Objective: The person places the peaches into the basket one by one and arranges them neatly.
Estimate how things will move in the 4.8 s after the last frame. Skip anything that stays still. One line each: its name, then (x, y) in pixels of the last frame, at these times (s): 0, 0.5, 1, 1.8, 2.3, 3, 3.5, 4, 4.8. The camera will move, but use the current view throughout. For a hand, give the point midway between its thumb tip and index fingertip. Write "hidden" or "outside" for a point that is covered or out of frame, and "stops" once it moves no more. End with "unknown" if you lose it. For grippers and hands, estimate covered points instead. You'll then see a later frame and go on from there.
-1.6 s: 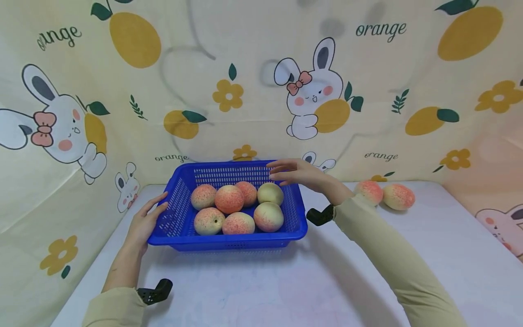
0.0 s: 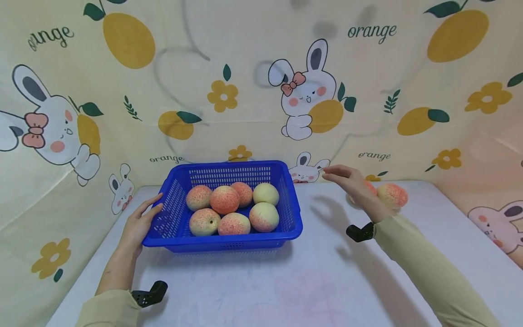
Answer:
pale yellow peach with pink blush: (364, 193) (364, 193) (364, 193) (350, 194) (339, 197) (315, 181) (300, 169) (273, 160) (228, 173)
right hand: (328, 172) (342, 174) (351, 178) (351, 186) (338, 190) (318, 173) (303, 162) (276, 153) (231, 165)

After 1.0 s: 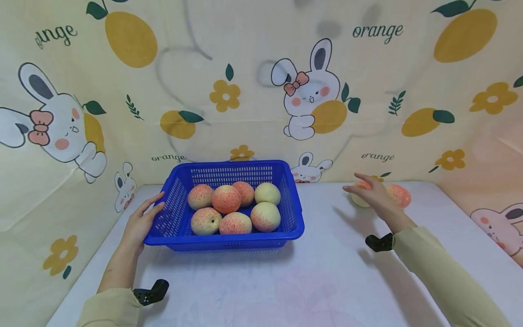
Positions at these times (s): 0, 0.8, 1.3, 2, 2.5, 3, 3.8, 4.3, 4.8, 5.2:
pale yellow peach with pink blush: (363, 194) (353, 196) (341, 198) (318, 182) (302, 171) (275, 161) (230, 173) (209, 187) (189, 207) (187, 216)
right hand: (354, 179) (353, 187) (340, 191) (320, 173) (305, 162) (278, 153) (233, 165) (211, 180) (188, 203) (184, 211)

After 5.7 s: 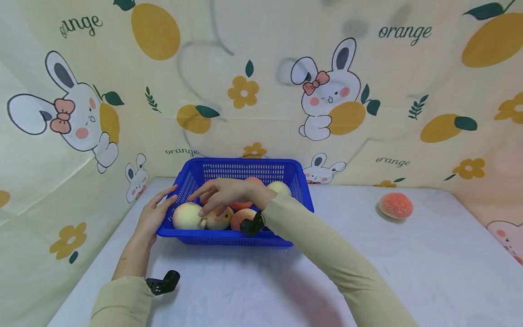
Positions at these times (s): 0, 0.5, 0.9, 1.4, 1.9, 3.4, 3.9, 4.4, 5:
right hand: (200, 207) (214, 199) (228, 197) (256, 193) (273, 192) (334, 184) (359, 181) (381, 183) (396, 185)

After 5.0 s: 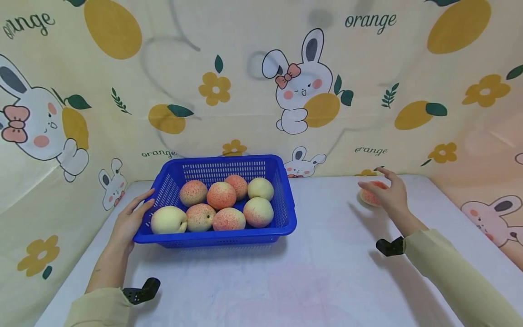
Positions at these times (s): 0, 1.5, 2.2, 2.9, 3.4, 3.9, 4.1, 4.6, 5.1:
mostly pink peach: (373, 193) (371, 192) (348, 185) (326, 178) (308, 175) (292, 177) (285, 181) (272, 194) hidden
right hand: (374, 174) (377, 186) (353, 178) (332, 170) (313, 168) (297, 171) (290, 176) (275, 192) unknown

